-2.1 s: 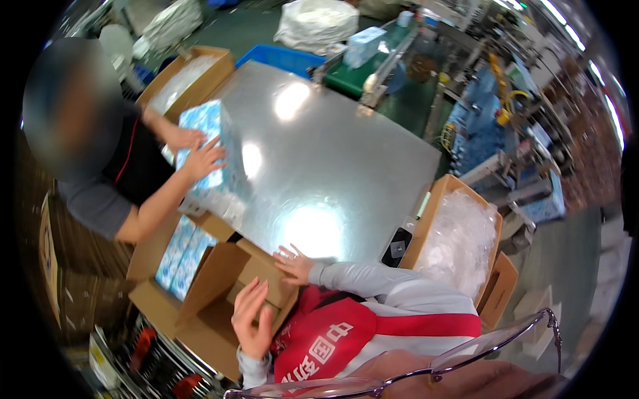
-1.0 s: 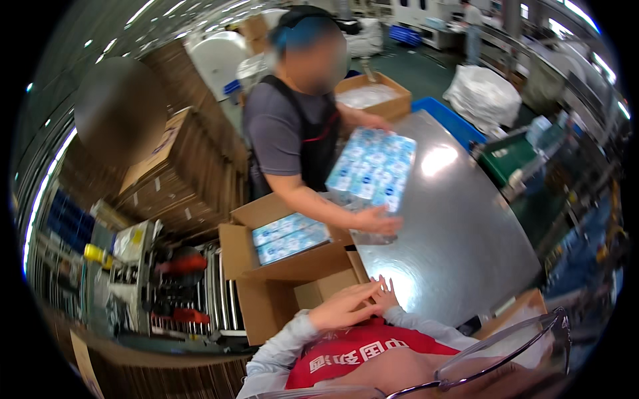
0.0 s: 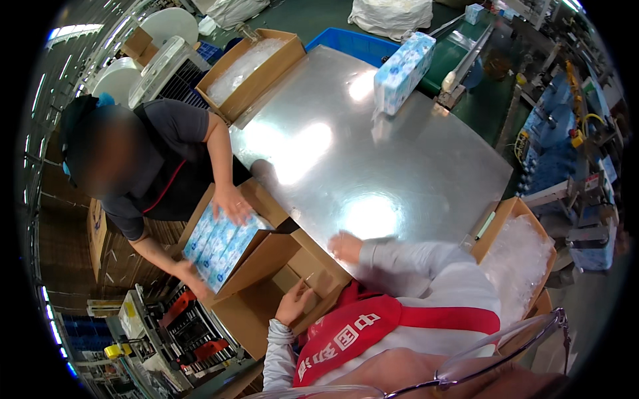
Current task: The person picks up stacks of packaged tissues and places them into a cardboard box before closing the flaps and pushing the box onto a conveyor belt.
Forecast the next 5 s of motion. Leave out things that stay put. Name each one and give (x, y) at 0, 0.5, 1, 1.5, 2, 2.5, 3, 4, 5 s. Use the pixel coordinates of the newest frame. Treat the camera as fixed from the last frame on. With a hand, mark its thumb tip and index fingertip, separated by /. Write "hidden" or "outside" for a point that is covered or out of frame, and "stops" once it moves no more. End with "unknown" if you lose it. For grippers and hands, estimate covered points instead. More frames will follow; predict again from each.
blue floral tissue pack: (403, 72) (370, 111) (332, 200) (333, 198) (288, 231) (285, 321) (312, 312) (308, 304) (308, 304)
blue floral tissue pack: (474, 13) (474, 13) (474, 13) (474, 13) (353, 111) (213, 252) (281, 297) (290, 292) (290, 292)
blue floral tissue pack: hidden hidden hidden (453, 13) (453, 13) (453, 13) (453, 13) (333, 176) (256, 305)
left hand: (311, 292)/(302, 280) (321, 260)/(303, 238) (340, 232)/(329, 205) (346, 224)/(321, 194) (286, 282)/(247, 254) (294, 334)/(291, 309) (303, 323)/(298, 319) (317, 204)/(299, 170) (275, 315)/(276, 303)
right hand: (335, 256)/(329, 245) (348, 167)/(344, 157) (357, 146)/(353, 148) (362, 153)/(358, 161) (347, 132)/(338, 96) (277, 226)/(276, 208) (316, 294)/(295, 287) (330, 207)/(333, 192) (515, 264)/(522, 259)

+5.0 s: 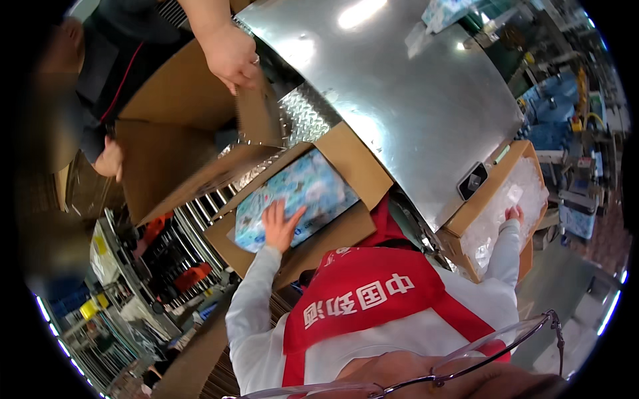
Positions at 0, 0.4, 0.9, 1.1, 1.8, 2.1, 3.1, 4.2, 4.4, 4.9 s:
blue floral tissue pack: (295, 199) (277, 174) (288, 173) (288, 173) (288, 173) (288, 173) hidden hidden hidden hidden
small clear plastic piece: hidden hidden hidden (512, 220) (357, 188) (290, 182) hidden hidden hidden hidden
stack of blue tissue packs: hidden (417, 35) (417, 35) (417, 35) (417, 35) (417, 35) (414, 32) (445, 114) (444, 110) (402, 97)
left hand: (291, 220)/(300, 202) (303, 203)/(292, 168) (292, 208)/(284, 190) (279, 214)/(272, 200) (350, 194)/(346, 165) (294, 189)/(287, 171) (390, 49)/(345, 36) (420, 102)/(387, 86) (418, 101)/(400, 97) (302, 168)/(297, 125)
right hand: (511, 202)/(516, 201) (498, 208)/(502, 203) (487, 209)/(490, 209) (507, 214)/(511, 216) (377, 194)/(373, 181) (407, 185)/(411, 164) (412, 66)/(426, 50) (465, 132)/(455, 134) (466, 129)/(457, 131) (440, 223)/(429, 203)

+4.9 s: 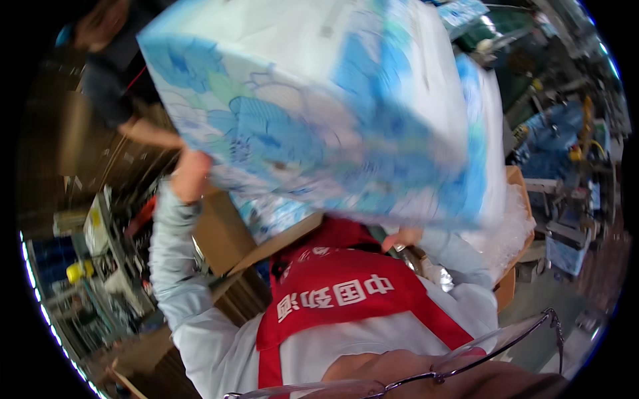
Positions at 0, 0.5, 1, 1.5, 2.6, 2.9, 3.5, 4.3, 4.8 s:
brown cardboard box: (255, 229) (249, 220) (256, 219) (258, 219) (266, 208) (180, 227) (147, 242) (127, 315) hidden
stack of blue tissue packs: (329, 110) (238, 226) (253, 222) (257, 218) hidden hidden hidden hidden hidden
printed cardboard box: hidden hidden hidden hidden outside outside outside outside (131, 288)
left hand: (227, 169)/(239, 135) (240, 235)/(217, 209) (254, 236)/(224, 212) (226, 253)/(198, 239) (230, 223)/(212, 221) (175, 232)/(160, 228) (156, 239)/(145, 238) (143, 385)/(142, 391) (97, 331)/(102, 337)
right hand: (385, 240)/(379, 218) (311, 177)/(320, 158) (275, 210)/(272, 182) (337, 177)/(349, 166) (309, 190)/(307, 189) (208, 214)/(213, 208) (173, 236)/(180, 229) (287, 191)/(281, 185) (262, 233)/(240, 199)

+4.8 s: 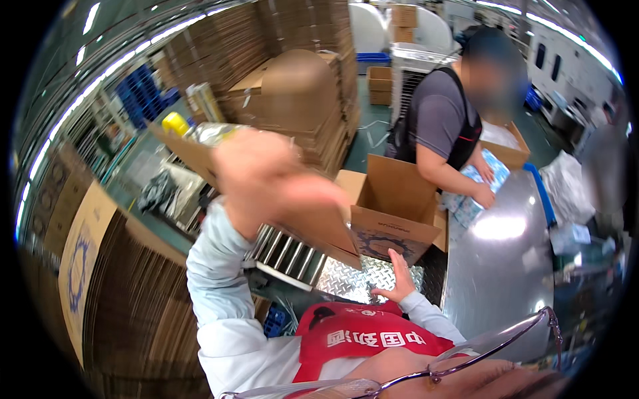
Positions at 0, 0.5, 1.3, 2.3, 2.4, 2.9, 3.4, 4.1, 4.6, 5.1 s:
printed cardboard box: (285, 204) (351, 257) (375, 285) (310, 258) (335, 265) (341, 267) (347, 270) (376, 273) (388, 270) (388, 270)
left hand: (323, 177)/(272, 182) (300, 236)/(274, 217) (356, 304)/(356, 268) (261, 245)/(264, 241) (281, 254)/(285, 252) (311, 255)/(309, 248) (299, 253)/(301, 251) (323, 259)/(315, 253) (326, 255)/(316, 244) (333, 254)/(322, 241)
right hand: (375, 289)/(390, 256) (405, 286)/(422, 274) (399, 269)/(405, 241) (353, 279)/(358, 268) (330, 269)/(340, 252) (368, 289)/(379, 266) (399, 286)/(406, 286) (428, 291)/(445, 277) stops

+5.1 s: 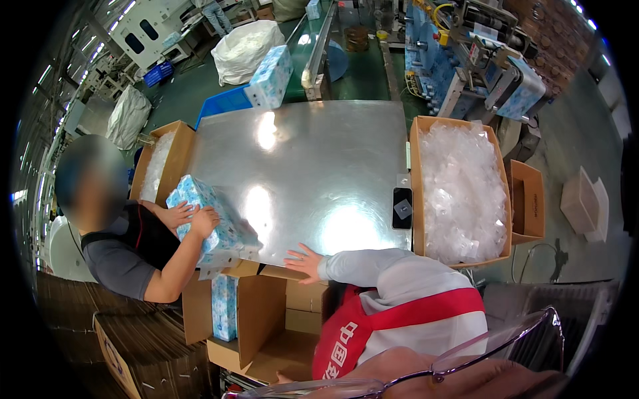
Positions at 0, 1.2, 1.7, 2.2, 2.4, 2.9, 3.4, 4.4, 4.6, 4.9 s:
blue floral tissue pack: (313, 9) (313, 9) (313, 9) (257, 133) (258, 154) (270, 215) (253, 200) (303, 341) (315, 338) (326, 326)
blue floral tissue pack: hidden hidden hidden (217, 33) (217, 33) (217, 33) (217, 33) (204, 353) (275, 339) (287, 327)
left hand: (278, 364)/(267, 373) (277, 365)/(262, 377) (270, 370)/(254, 375) (288, 278)/(274, 269) (290, 253)/(268, 244) (298, 244)/(269, 230) (285, 226)/(247, 219) (325, 340)/(310, 318) (335, 335)/(319, 322) (337, 336)/(315, 325)
right hand: (300, 282)/(286, 263) (301, 282)/(287, 263) (301, 283)/(288, 265) (243, 159)/(241, 141) (253, 194)/(247, 168) (267, 167)/(270, 174) (273, 166)/(270, 162) (272, 314)/(237, 311) (308, 316)/(284, 330) (305, 324)/(297, 319)

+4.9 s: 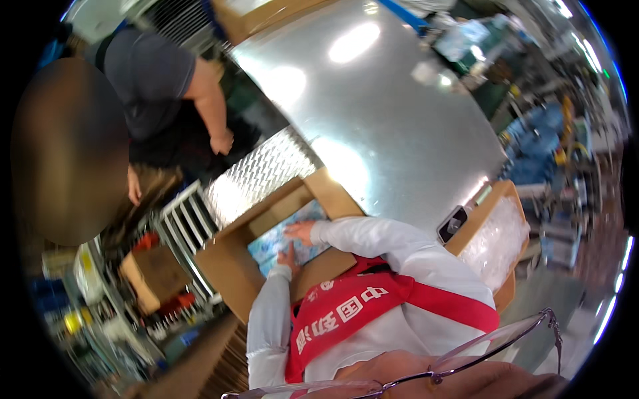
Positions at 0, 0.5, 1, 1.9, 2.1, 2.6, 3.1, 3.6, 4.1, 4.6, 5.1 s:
blue floral tissue pack: (463, 40) (486, 77) (440, 164) (257, 218) (261, 212) (272, 211) (272, 211) (272, 211) (272, 211) hidden hidden
blue floral tissue pack: hidden hidden hidden (403, 80) (403, 80) (403, 80) (403, 80) (403, 80) (403, 80) (400, 81) (376, 94)
blue floral tissue pack: hidden hidden hidden hidden hidden hidden (464, 49) (464, 49) (464, 49) (464, 49) (438, 83)
left hand: (300, 267)/(290, 241) (317, 222)/(316, 206) (368, 164)/(375, 127) (264, 235)/(275, 214) (282, 236)/(277, 206) (248, 225)/(241, 214) (258, 248)/(253, 240) (273, 258)/(269, 248) (305, 180)/(306, 166) (363, 112)/(365, 79) (369, 131)/(347, 102)
right hand: (293, 238)/(288, 227) (421, 77)/(417, 83) (483, 239)/(493, 231) (498, 251)/(502, 247) (497, 250)/(498, 238) (297, 253)/(287, 248) (322, 165)/(322, 163) (391, 176)/(392, 170) (417, 200)/(418, 194) (422, 93)/(424, 83) (393, 115)/(394, 94)

